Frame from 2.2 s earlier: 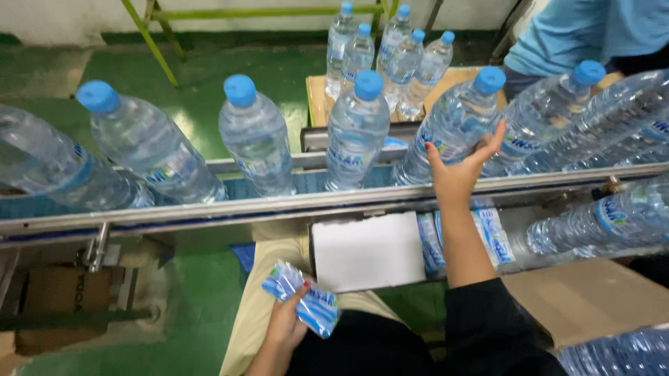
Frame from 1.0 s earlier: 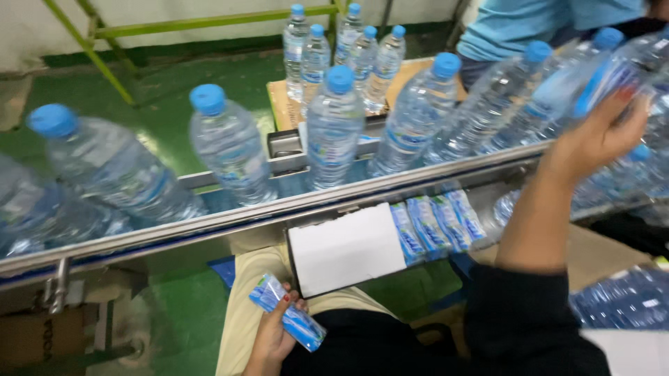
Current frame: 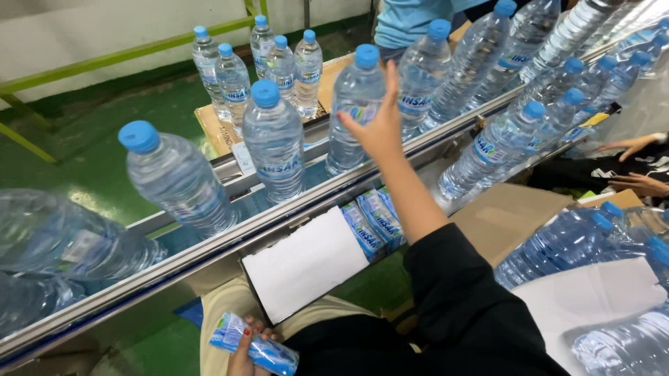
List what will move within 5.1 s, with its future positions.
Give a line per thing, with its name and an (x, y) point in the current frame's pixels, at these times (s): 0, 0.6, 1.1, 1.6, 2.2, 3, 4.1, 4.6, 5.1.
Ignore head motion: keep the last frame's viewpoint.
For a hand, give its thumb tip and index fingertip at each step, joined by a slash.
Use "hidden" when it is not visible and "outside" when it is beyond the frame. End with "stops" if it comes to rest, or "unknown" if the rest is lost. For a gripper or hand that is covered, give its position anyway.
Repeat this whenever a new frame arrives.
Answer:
blue sleeve label: (359, 113) outside stops
blue sleeve label: hidden hidden (257, 327) (454, 34) (368, 92) outside stops
left hand: (249, 331)/(248, 321) (263, 330)/(255, 318) (265, 324)/(261, 317) (249, 325)/(245, 318) (251, 325)/(247, 318) (258, 325)/(261, 317) (266, 324)/(267, 316) (268, 328)/(271, 321) (268, 329)/(272, 328)
right hand: (341, 116)/(393, 64) (326, 171)/(372, 132) (278, 326)/(282, 322) (469, 38)/(478, 38) (377, 93)/(437, 45) (275, 353)/(275, 350) (282, 353)/(288, 347) stops

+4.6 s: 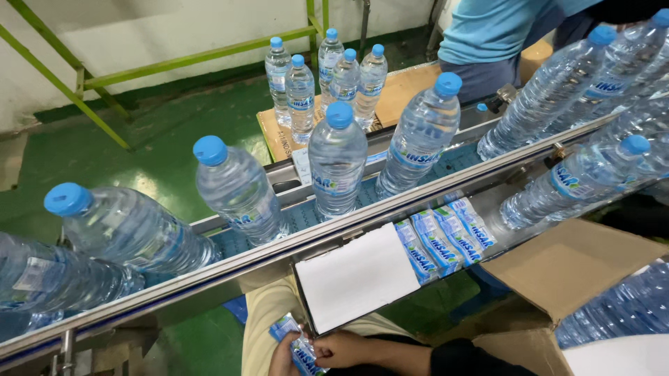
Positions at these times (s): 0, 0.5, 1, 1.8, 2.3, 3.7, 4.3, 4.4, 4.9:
left hand: (301, 331)/(304, 324) (301, 332)/(305, 332) (302, 332)/(306, 332) (302, 330)/(306, 331) (302, 329)/(308, 329) (289, 318)/(289, 315) (297, 323)/(294, 322) (296, 328)/(295, 325) (294, 337)/(293, 332)
right hand: (317, 363)/(323, 357) (318, 364)/(323, 358) (318, 362)/(322, 357) (317, 361)/(323, 356) (318, 360)/(324, 355) (297, 342)/(295, 305) (312, 342)/(311, 338) (312, 335)/(313, 335) (313, 338)/(316, 338)

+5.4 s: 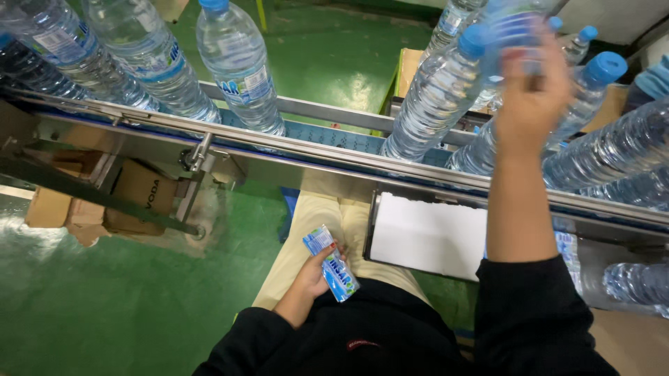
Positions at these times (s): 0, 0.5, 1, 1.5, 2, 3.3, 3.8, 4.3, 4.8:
blue sleeve label: (514, 40) (386, 91) (346, 112) outside stops
blue sleeve label: hidden hidden hidden (349, 245) hidden (403, 3) (345, 0) outside (144, 32)
right hand: (514, 60)/(517, 50) (391, 105)/(448, 42) (358, 128)/(422, 78) (369, 246)/(366, 245) unknown

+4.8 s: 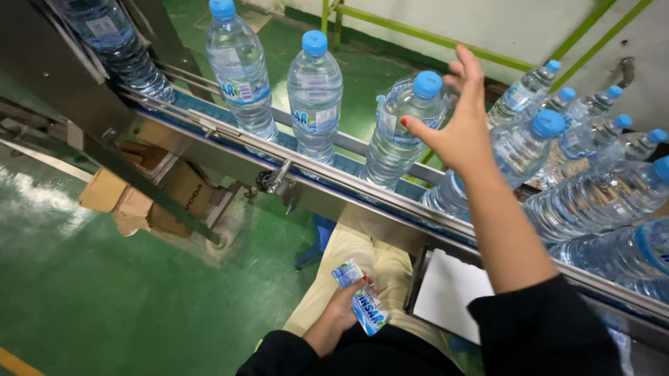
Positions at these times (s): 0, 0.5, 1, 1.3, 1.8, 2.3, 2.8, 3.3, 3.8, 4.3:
stack of blue bottle labels: (361, 298) (358, 298) (356, 292) (344, 281) (348, 284) (349, 288) (344, 288) (343, 288) (344, 281) (350, 285)
blue sleeve label: (408, 117) (363, 123) (345, 132) (194, 74) stops
blue sleeve label: hidden hidden hidden hidden (362, 283) (584, 105) (463, 94) (369, 124) (249, 96) (249, 96)
left hand: (367, 281)/(364, 276) (364, 281)/(362, 274) (361, 282)/(360, 268) (352, 267)/(347, 258) (356, 266)/(355, 264) (349, 266)/(347, 264) (345, 266)/(343, 265) (343, 266)/(339, 266) (347, 269)/(347, 261) (353, 267)/(352, 266)
right hand: (398, 123)/(453, 51) (356, 128)/(419, 81) (328, 133)/(384, 79) (338, 257)/(357, 225) (372, 281)/(371, 279) (522, 98)/(517, 113) (445, 91)/(462, 68) (363, 120)/(413, 58) (337, 170)/(386, 125) (376, 271)/(373, 273)

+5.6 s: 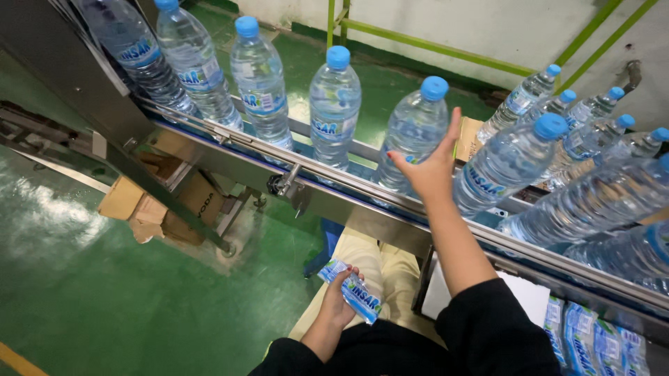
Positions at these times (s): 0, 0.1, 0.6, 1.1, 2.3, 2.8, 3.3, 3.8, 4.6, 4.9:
stack of blue bottle labels: (350, 291) (351, 293) (362, 293) (359, 295) (356, 296) (365, 297) (360, 295) (360, 298) (369, 295) (375, 299)
blue sleeve label: (410, 153) (398, 142) stops
blue sleeve label: hidden hidden (377, 288) outside (467, 163) (338, 80) stops
blue sleeve label: hidden hidden hidden hidden hidden (377, 295) outside (569, 167) (476, 174) (476, 174)
left hand: (352, 270)/(348, 269) (353, 273)/(349, 268) (369, 275)/(366, 274) (362, 273)/(359, 272) (361, 276)/(355, 271) (375, 280)/(371, 278) (361, 274)/(360, 273) (362, 275)/(360, 275) (379, 284)/(375, 279) (381, 284)/(376, 282)
right hand: (392, 153)/(460, 111) (388, 159)/(456, 118) (384, 289)/(384, 287) outside (426, 165)/(508, 133) (383, 299)/(386, 296) outside (533, 163)/(636, 130) (384, 302)/(401, 290) (400, 295)/(401, 296)

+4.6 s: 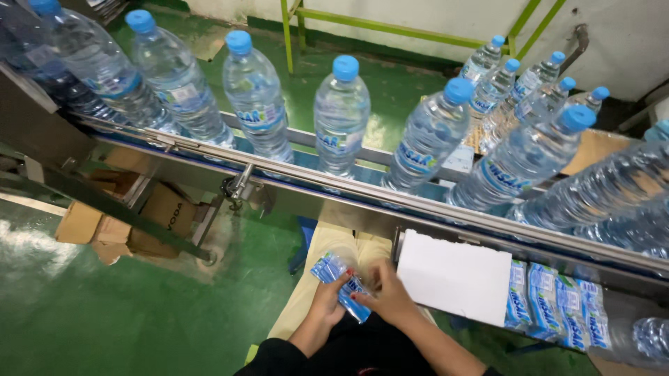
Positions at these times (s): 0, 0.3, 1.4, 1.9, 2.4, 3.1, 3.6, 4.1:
blue sleeve label: hidden (359, 283) (548, 148) (494, 160) (457, 152) stops
blue sleeve label: hidden hidden hidden hidden hidden (595, 230) (621, 142) (554, 154)
right hand: (352, 292)/(369, 277) (370, 282)/(371, 283) (519, 158)/(612, 134) (474, 167)/(555, 135) (376, 273)/(382, 271) (646, 242)/(629, 233) (620, 149)/(665, 126) (531, 162)/(619, 129)

